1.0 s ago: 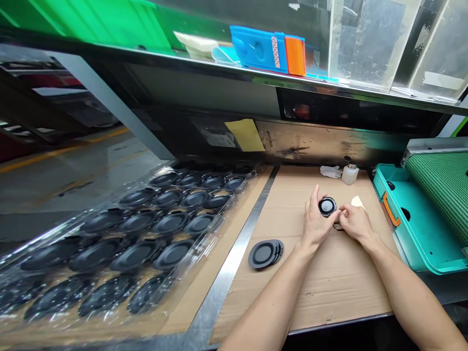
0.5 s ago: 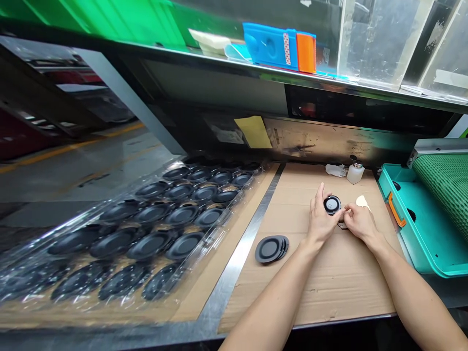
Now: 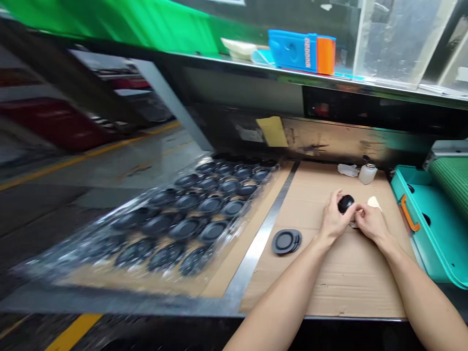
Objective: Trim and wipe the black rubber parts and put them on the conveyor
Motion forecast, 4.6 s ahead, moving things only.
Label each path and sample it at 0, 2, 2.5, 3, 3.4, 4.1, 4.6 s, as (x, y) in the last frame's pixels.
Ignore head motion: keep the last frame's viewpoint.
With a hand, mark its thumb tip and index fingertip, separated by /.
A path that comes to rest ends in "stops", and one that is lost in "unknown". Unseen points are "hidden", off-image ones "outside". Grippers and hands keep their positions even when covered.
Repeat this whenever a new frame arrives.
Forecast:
black round rubber part: (346, 204) hidden hidden (347, 338) (330, 319) (329, 317) (323, 316)
small white wiping cloth: (354, 223) (371, 224) stops
right hand: (360, 213)/(357, 212) outside outside outside outside outside outside

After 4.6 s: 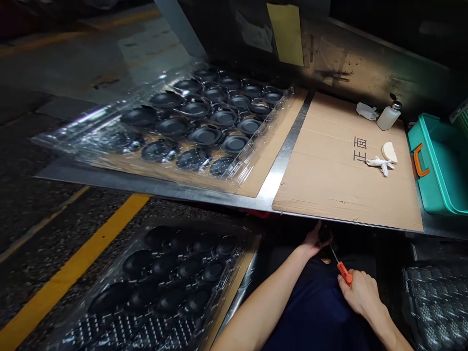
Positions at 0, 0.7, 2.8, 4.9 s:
black round rubber part: (324, 233) hidden (102, 316) hidden
orange-handled trimming tool: (341, 268) (348, 275) hidden hidden
left hand: (321, 221)/(326, 227) (329, 232)/(327, 232) (132, 305)/(90, 312) (371, 240)/(399, 245)
right hand: (342, 275)/(347, 285) (350, 286)/(353, 295) (340, 226)/(341, 225) (389, 155)/(392, 155)

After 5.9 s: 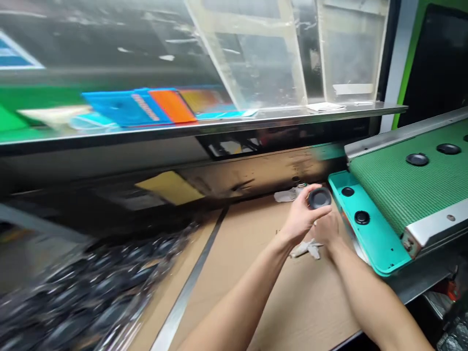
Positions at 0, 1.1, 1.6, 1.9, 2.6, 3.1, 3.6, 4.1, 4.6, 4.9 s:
black round rubber part: (319, 199) (265, 241) (266, 242) (269, 235) (267, 243) (271, 240) (276, 241) stops
cream half-round sponge: hidden (261, 230) (257, 239) (251, 248) (263, 249) (262, 257) (276, 232) (273, 231) (278, 225) (282, 221)
left hand: (333, 208)/(322, 189) (260, 233)/(271, 231) (263, 234)/(275, 229) (261, 233)/(274, 229) (263, 231)/(275, 230) (267, 233)/(279, 232) stops

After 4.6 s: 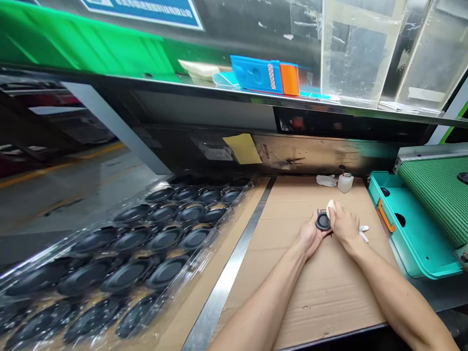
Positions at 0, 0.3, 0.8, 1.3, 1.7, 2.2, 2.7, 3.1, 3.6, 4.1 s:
black round rubber part: (323, 221) (320, 222) (316, 217) (307, 214) (307, 216) (319, 219) (318, 218) (316, 218) (316, 220) (323, 226)
cream half-round sponge: (331, 207) (335, 205) (351, 206) (335, 216) (339, 212) stops
small white wiping cloth: (363, 232) (363, 232) (363, 232) (363, 232) (343, 232) (352, 192) (345, 172) (345, 171) (320, 216) hidden
left hand: (316, 213)/(326, 214) (314, 213)/(325, 213) (310, 211)/(321, 208) (297, 209)/(318, 208) (295, 208)/(317, 209) (309, 204)/(322, 211) (309, 202)/(321, 210) (305, 202)/(321, 207) (311, 206)/(323, 210) (320, 211)/(328, 234)
right hand: (326, 217)/(330, 212) (335, 210)/(338, 205) (354, 206)/(357, 199) (340, 219)/(343, 221) (343, 234)/(344, 230) (353, 183)/(351, 183) (350, 171)/(349, 172) (350, 170)/(349, 172) (325, 210)/(326, 212) (328, 221)/(329, 226)

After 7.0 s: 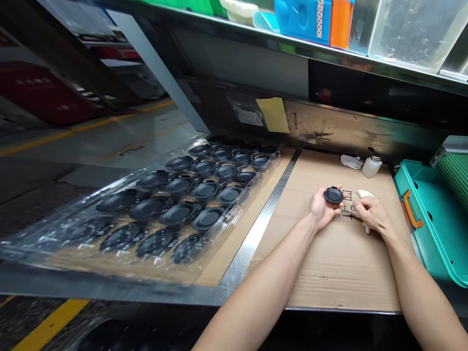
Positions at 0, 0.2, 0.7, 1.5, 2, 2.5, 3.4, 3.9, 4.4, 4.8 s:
black round rubber part: (333, 195) (336, 196) (338, 197) (341, 201) (339, 200) (352, 205) (339, 195) (347, 199) stops
cream half-round sponge: (365, 194) (364, 195) (352, 191) (355, 194) (365, 195) (366, 197) (387, 198) stops
small white wiping cloth: (366, 225) (380, 219) (380, 219) (380, 219) (380, 219) (372, 214) (356, 206) (353, 205) (345, 213) (350, 210)
left hand: (329, 186)/(341, 186) (331, 187)/(342, 185) (334, 190)/(343, 187) (334, 192)/(345, 191) (332, 191)/(344, 189) (349, 196)/(359, 195) (332, 189)/(342, 184) (343, 192)/(352, 190) (344, 196)/(355, 196) (343, 194)/(353, 191)
right hand: (356, 200)/(357, 213) (364, 195)/(363, 189) (345, 203)/(339, 195) (349, 201)/(346, 194) (361, 195)/(364, 188) (370, 191)/(369, 193) (352, 199)/(349, 193) (349, 201)/(343, 197) (346, 204)/(344, 205) (348, 203)/(346, 204)

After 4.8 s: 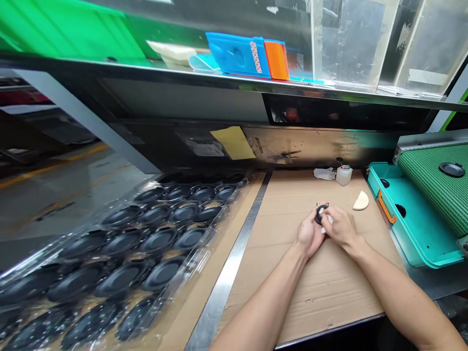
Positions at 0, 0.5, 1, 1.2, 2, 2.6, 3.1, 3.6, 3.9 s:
black round rubber part: (321, 214) (321, 215) (307, 211) (306, 209) (312, 209) (313, 211) (313, 211) (315, 212) (314, 223)
left hand: (317, 208)/(326, 202) (319, 208)/(328, 206) (297, 206)/(309, 199) (299, 205)/(308, 197) (325, 215)/(302, 191) (325, 217)/(302, 192) (324, 217)/(304, 193) (325, 214)/(310, 194) (314, 210)/(314, 221)

